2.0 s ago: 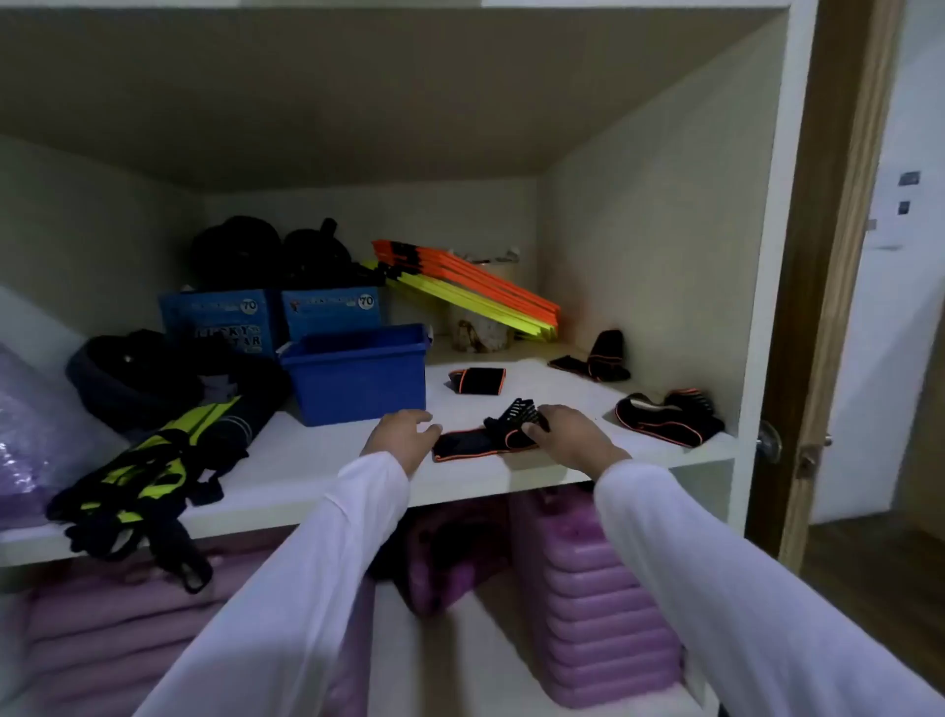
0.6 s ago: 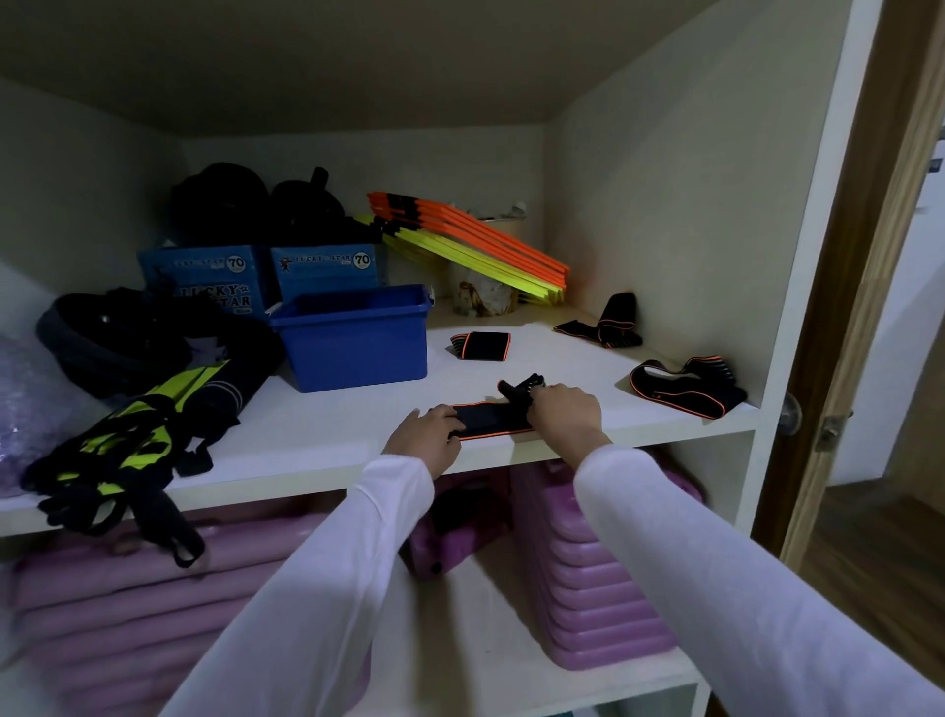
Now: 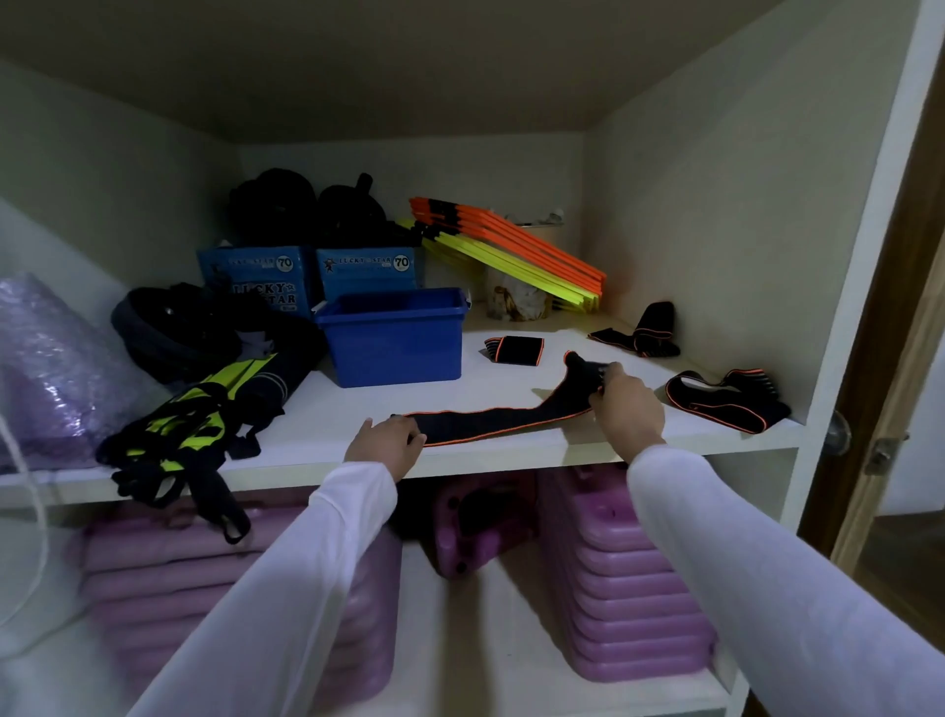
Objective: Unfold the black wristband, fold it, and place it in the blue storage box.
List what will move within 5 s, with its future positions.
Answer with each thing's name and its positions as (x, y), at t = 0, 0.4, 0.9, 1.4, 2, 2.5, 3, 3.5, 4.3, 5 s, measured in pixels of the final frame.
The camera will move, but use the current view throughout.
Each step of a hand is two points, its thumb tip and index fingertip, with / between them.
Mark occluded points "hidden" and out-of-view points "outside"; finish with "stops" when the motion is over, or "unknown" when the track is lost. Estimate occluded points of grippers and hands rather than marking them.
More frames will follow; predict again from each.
black wristband with orange trim: (509, 420) (497, 427) (495, 429) (462, 422) (469, 436) (468, 434) (450, 411) (446, 403) (446, 401) (461, 394)
black wristband with orange trim: (727, 401) (727, 401) (727, 401) (727, 401) (727, 401) (727, 401) (727, 401) (727, 401) (727, 401) (694, 395)
left hand: (415, 427)/(410, 437) (401, 438)/(370, 432) (385, 438)/(366, 404) (336, 418)/(321, 380) (361, 443)/(347, 430) (353, 445)/(336, 415) (335, 418)/(323, 371) (340, 410)/(322, 377) (347, 406)/(333, 399) (570, 378)/(571, 370)
right hand: (602, 390)/(613, 382) (583, 402)/(590, 394) (595, 376)/(604, 375) (591, 409)/(582, 393) (571, 429)/(592, 430) (582, 418)/(585, 426) (566, 390)/(565, 395) (547, 369)/(553, 387) (545, 380)/(553, 385) (716, 372)/(728, 376)

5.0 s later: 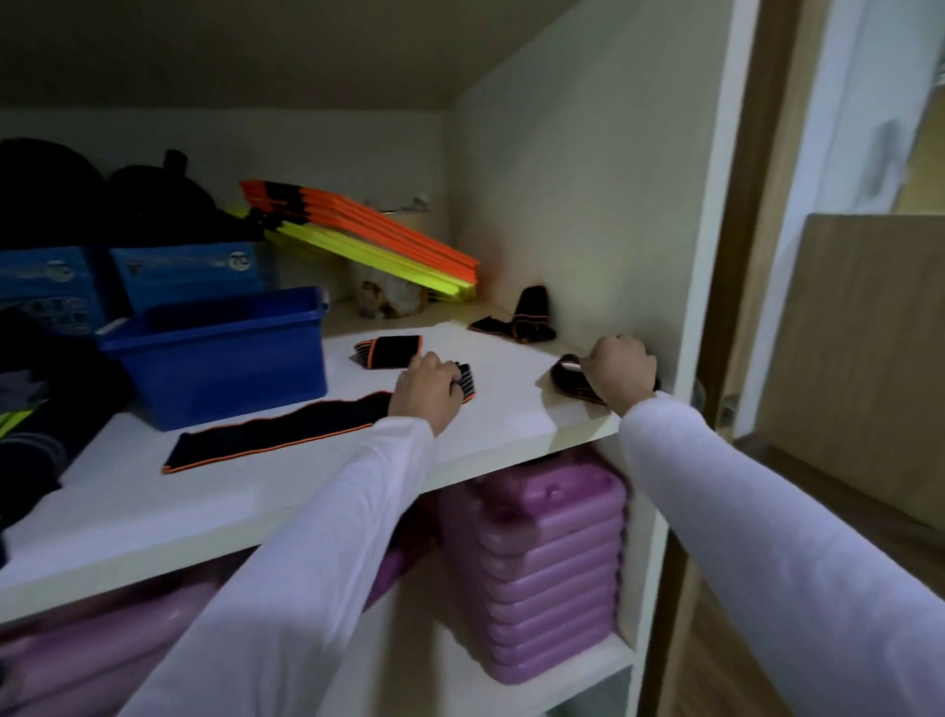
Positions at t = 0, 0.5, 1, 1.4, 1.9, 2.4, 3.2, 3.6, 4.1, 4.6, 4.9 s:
black wristband with orange trim: (322, 420) (287, 449) stops
black wristband with orange trim: (576, 378) (592, 377) (593, 378) (588, 368) (565, 367) (555, 380) (514, 356) (363, 354) (333, 450) (334, 459) (339, 458)
left hand: (451, 379)/(452, 370) (515, 406)/(511, 403) (514, 405)/(511, 402) (508, 400)/(510, 394) (541, 331)/(532, 303) (537, 338)/(537, 327) (398, 275)/(401, 271) (184, 329)/(192, 327) (148, 485)/(129, 514) (147, 489)/(128, 483) (182, 487)/(184, 482)
right hand: (594, 354)/(604, 356) (609, 387)/(629, 378) (635, 366)/(639, 369) (646, 350)/(636, 346) (599, 337)/(588, 339) (585, 351)/(574, 347) (554, 388)/(552, 385) (486, 371)/(501, 368) (453, 395)/(458, 387) (450, 395)/(446, 383) (440, 416)/(446, 423)

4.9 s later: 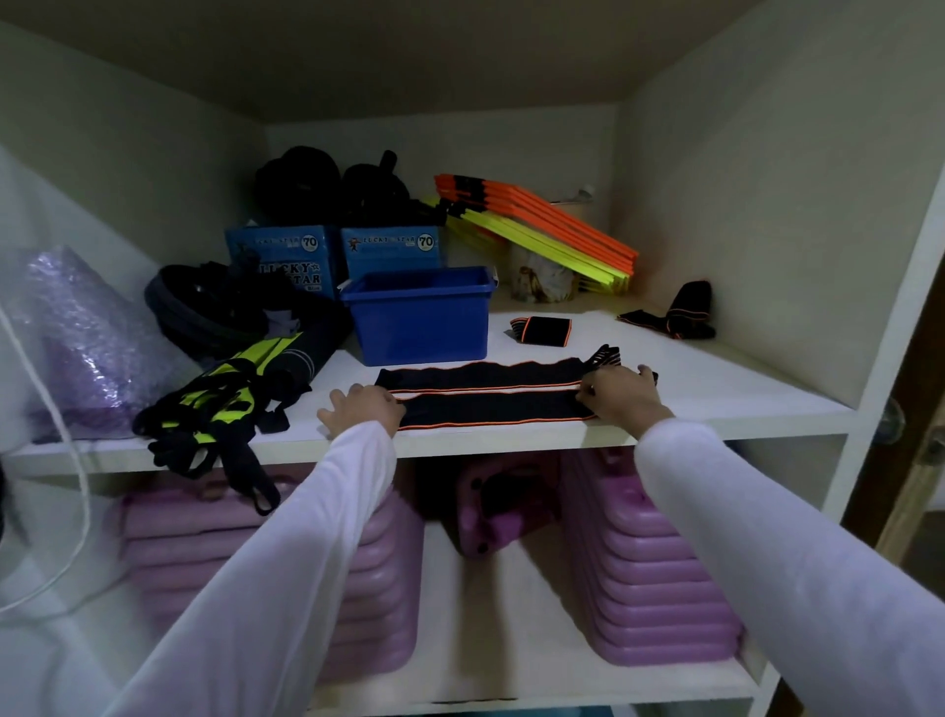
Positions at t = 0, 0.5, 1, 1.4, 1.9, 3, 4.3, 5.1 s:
black wristband with orange trim: (492, 375) (492, 375) (492, 375) (492, 375) (492, 375) (492, 375) (492, 375) (538, 349)
black wristband with orange trim: (495, 408) (495, 407) (497, 409) (496, 403) (491, 359) (488, 372) (486, 373) (543, 368)
left hand: (386, 404)/(385, 402) (379, 406)/(384, 398) (382, 411)/(355, 409) (375, 393)/(353, 391) (382, 358)/(362, 346) (391, 375)/(367, 370) (383, 368)/(376, 380) (453, 388)/(446, 384)
right hand: (587, 387)/(590, 396) (588, 387)/(597, 393) (593, 399)/(621, 394) (601, 379)/(611, 376) (598, 341)/(601, 349) (589, 346)/(594, 352) (586, 356)/(593, 319) (599, 364)/(603, 374)

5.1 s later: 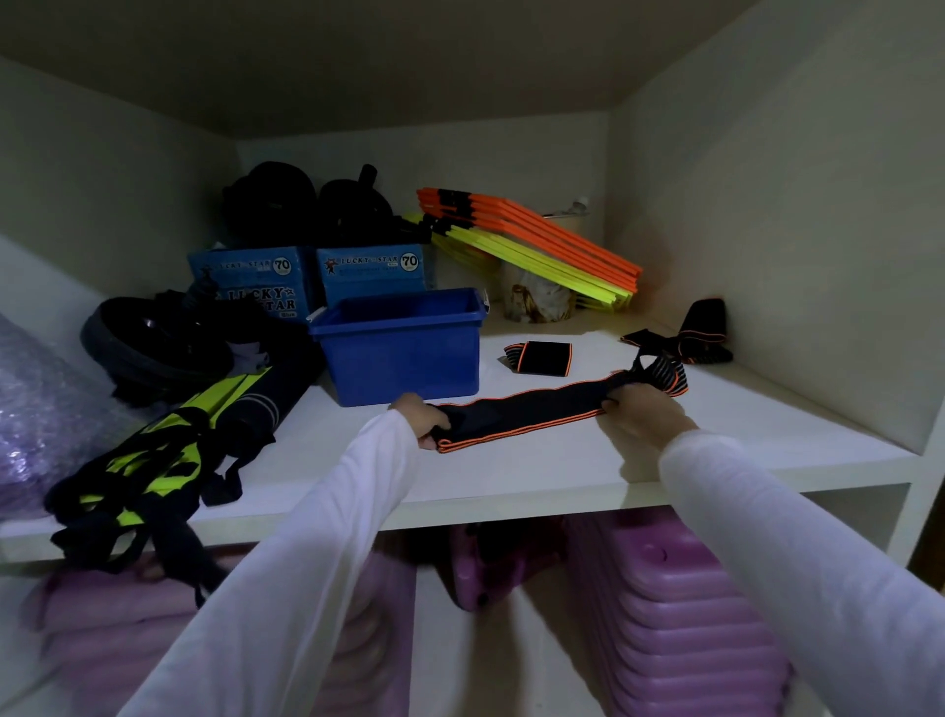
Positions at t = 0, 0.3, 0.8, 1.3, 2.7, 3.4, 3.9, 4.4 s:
black wristband with orange trim: (543, 412) (575, 410) (632, 404) (632, 417) (622, 422) (627, 418) (633, 407) (618, 422)
black wristband with orange trim: (543, 405) (573, 403) (630, 397) (635, 403) (627, 413) (631, 409) (638, 397) (623, 410)
left hand: (440, 432)/(433, 428) (484, 419)/(472, 419) (556, 431)/(539, 433) (562, 429)/(561, 422) (585, 427)/(581, 436) (597, 432)/(581, 432) (595, 419)/(605, 419) (590, 447)/(592, 440)
right hand: (607, 399)/(612, 409) (602, 388)/(601, 396) (616, 431)/(609, 426) (578, 472)/(580, 438) (628, 421)/(630, 443) (631, 430)/(642, 435) (602, 441)/(622, 430) (616, 429)/(632, 421)

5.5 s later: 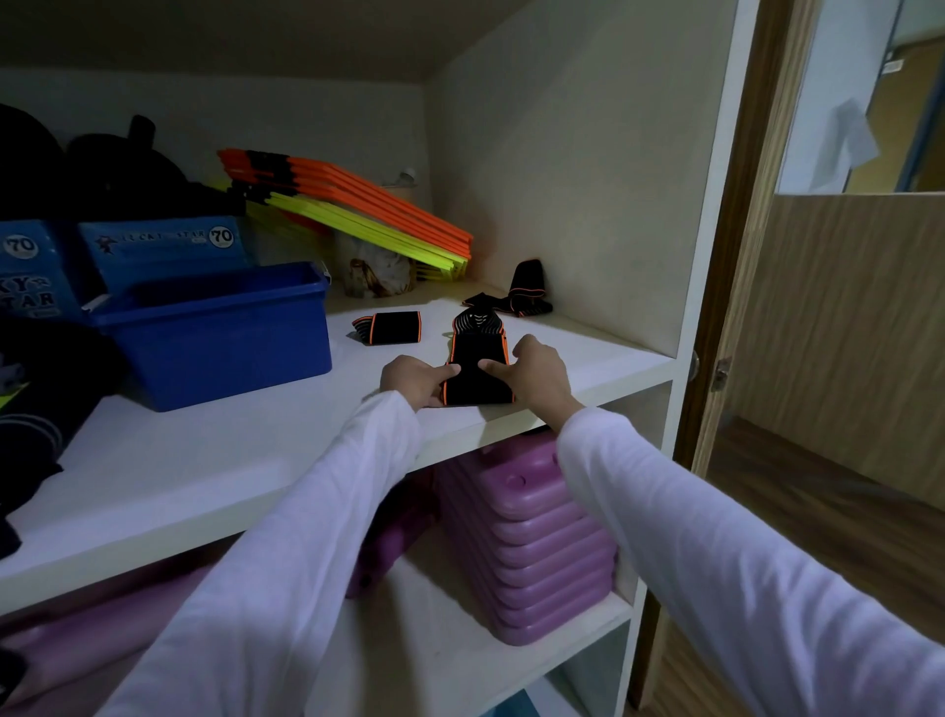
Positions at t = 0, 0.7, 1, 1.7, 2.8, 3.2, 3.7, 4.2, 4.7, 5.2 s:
left hand: (457, 367)/(443, 387) (472, 372)/(467, 364) (475, 402)/(461, 372) (467, 368)/(447, 396) (478, 364)/(465, 371) (480, 396)/(462, 365) (477, 352)/(456, 385) (464, 349)/(439, 368) (464, 355)/(443, 370) (466, 405)/(443, 383)
right hand: (483, 359)/(510, 363) (488, 400)/(483, 362) (491, 388)/(485, 368) (482, 361)/(498, 382) (478, 384)/(481, 369) (486, 392)/(484, 362) (483, 361)/(498, 373) (482, 355)/(484, 351) (474, 402)/(475, 356) (476, 373)/(472, 372)

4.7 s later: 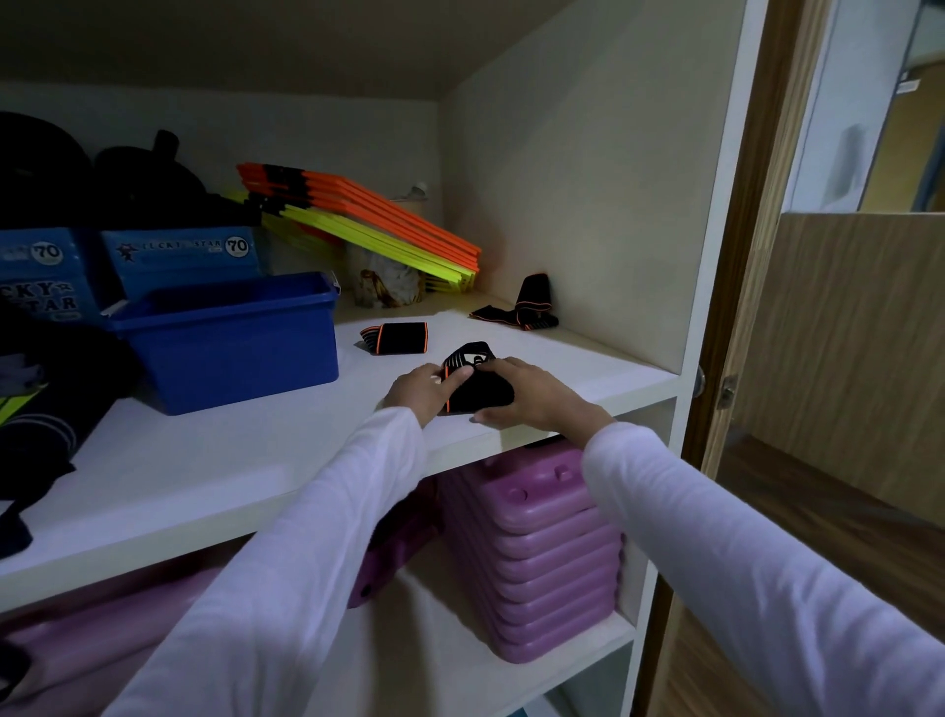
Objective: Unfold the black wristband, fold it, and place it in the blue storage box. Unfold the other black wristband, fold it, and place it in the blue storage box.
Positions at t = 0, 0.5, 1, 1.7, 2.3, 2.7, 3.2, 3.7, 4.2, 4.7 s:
black wristband with orange trim: (475, 384) (471, 384) (436, 390) (240, 290) (189, 286) hidden hidden hidden hidden hidden
black wristband with orange trim: (475, 383) (471, 384) (436, 390) (240, 290) (189, 286) hidden hidden hidden hidden hidden
left hand: (468, 366)/(447, 380) (468, 416)/(447, 394) (446, 383)/(444, 381) (222, 265)/(223, 275) (97, 294)/(111, 309) (130, 307)/(132, 318) (131, 307)/(123, 320) (131, 307)/(126, 319) (120, 282)/(109, 283) (368, 350)/(372, 348)
right hand: (476, 414)/(479, 368) (479, 384)/(476, 383) (443, 374)/(446, 382) (236, 282)/(241, 266) (174, 274)/(199, 261) (199, 328)/(217, 333) (220, 323)/(226, 321) (210, 325)/(217, 319) (222, 271)/(235, 284) (409, 297)/(414, 310)

